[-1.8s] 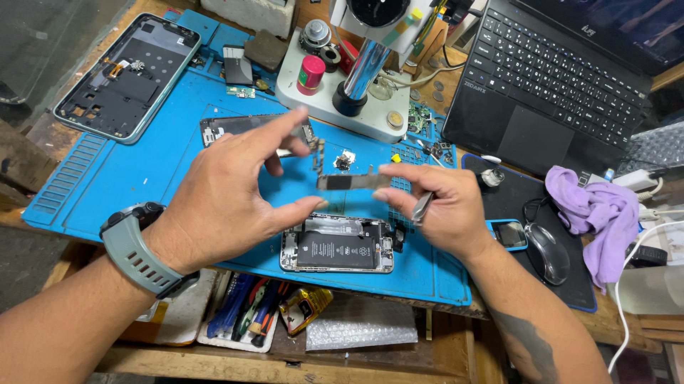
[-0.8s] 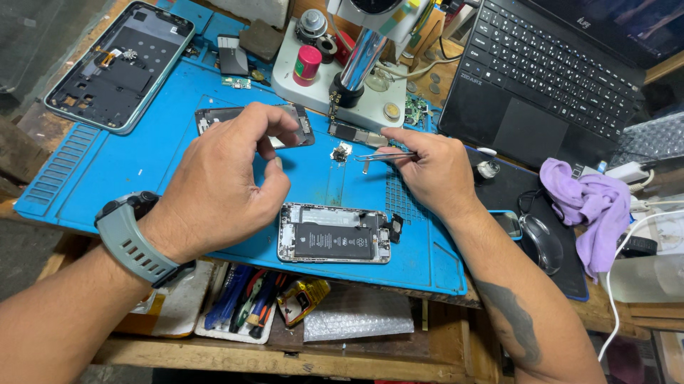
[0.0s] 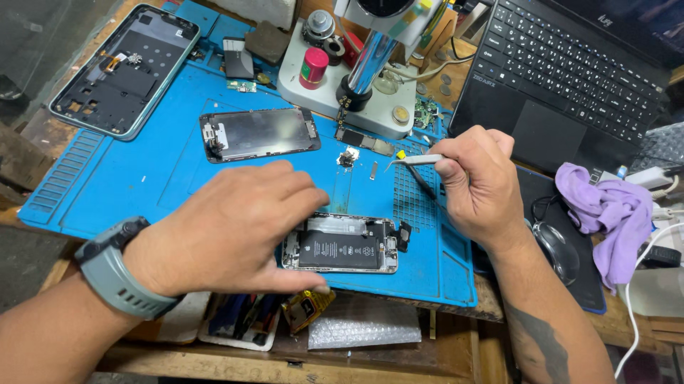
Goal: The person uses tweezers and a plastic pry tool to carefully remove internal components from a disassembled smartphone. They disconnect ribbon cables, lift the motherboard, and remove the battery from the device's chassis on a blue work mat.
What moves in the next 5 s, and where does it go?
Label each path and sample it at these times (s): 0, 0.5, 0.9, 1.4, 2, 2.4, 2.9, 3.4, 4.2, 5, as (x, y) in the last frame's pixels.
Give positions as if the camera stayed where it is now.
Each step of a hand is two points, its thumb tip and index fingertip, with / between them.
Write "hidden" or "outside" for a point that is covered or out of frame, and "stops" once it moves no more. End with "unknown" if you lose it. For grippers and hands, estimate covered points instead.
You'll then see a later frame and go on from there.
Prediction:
curved metal tweezers: (419, 160) (396, 167) (397, 171) (379, 189) (377, 188) (358, 217) (358, 216) (363, 214) (383, 241) (375, 205)
left hand: (323, 280)/(318, 203) (316, 274)/(318, 195) (311, 278)/(311, 194) (293, 276)/(305, 191) (292, 272)/(314, 198) (299, 276)/(324, 204) (298, 278)/(331, 208) (295, 277)/(334, 205) (298, 275)/(324, 215) (294, 277)/(318, 207)
right hand: (434, 159)/(431, 157) (420, 169)/(419, 157) (424, 171)/(420, 162) (406, 192)/(399, 180) (401, 192)/(393, 178) (362, 237)/(356, 206) (363, 232)/(344, 214) (368, 230)/(351, 213) (372, 248)/(374, 230) (370, 234)/(376, 206)

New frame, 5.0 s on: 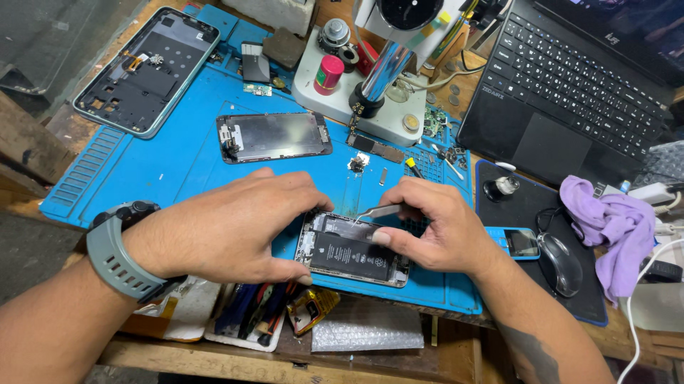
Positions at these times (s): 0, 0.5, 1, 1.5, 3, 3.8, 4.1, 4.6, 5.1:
curved metal tweezers: (383, 211) (400, 216) (418, 233) (443, 192) (400, 235) (408, 188) (408, 189) (386, 238) (390, 241)
open phone chassis with battery: (354, 251) (365, 231) (392, 196) (376, 202) (339, 226) (342, 230) (338, 231) (330, 234) (331, 234)
left hand: (302, 280)/(327, 211) (322, 258)/(346, 166) (304, 203)/(324, 127) (333, 246)/(362, 159) (334, 263)/(328, 198) (334, 271)/(335, 194) (327, 269)/(327, 199) (331, 272)/(328, 204) (329, 270)/(324, 209)
right hand: (377, 240)/(384, 212) (397, 228)/(389, 218) (409, 205)/(417, 194) (402, 199)/(407, 190) (393, 250)/(393, 230) (420, 192)/(425, 185) (414, 200)/(420, 185) (378, 267)/(380, 236) (378, 264)/(379, 242)

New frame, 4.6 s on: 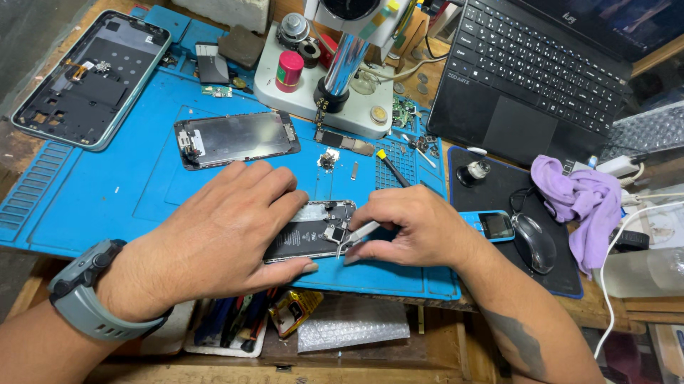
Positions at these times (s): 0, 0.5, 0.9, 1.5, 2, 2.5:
curved metal tweezers: (360, 233) (365, 235) (364, 238) (362, 249) (376, 196) (382, 193)
left hand: (304, 270)/(298, 202) (303, 268)/(294, 207) (298, 272)/(291, 211) (302, 269)/(292, 211) (306, 276)/(311, 208) (331, 304)/(353, 225)
right hand: (353, 261)/(354, 230) (354, 258)/(354, 236) (357, 260)/(353, 233) (351, 248)/(360, 229) (373, 204)/(367, 197) (378, 202)/(369, 198)

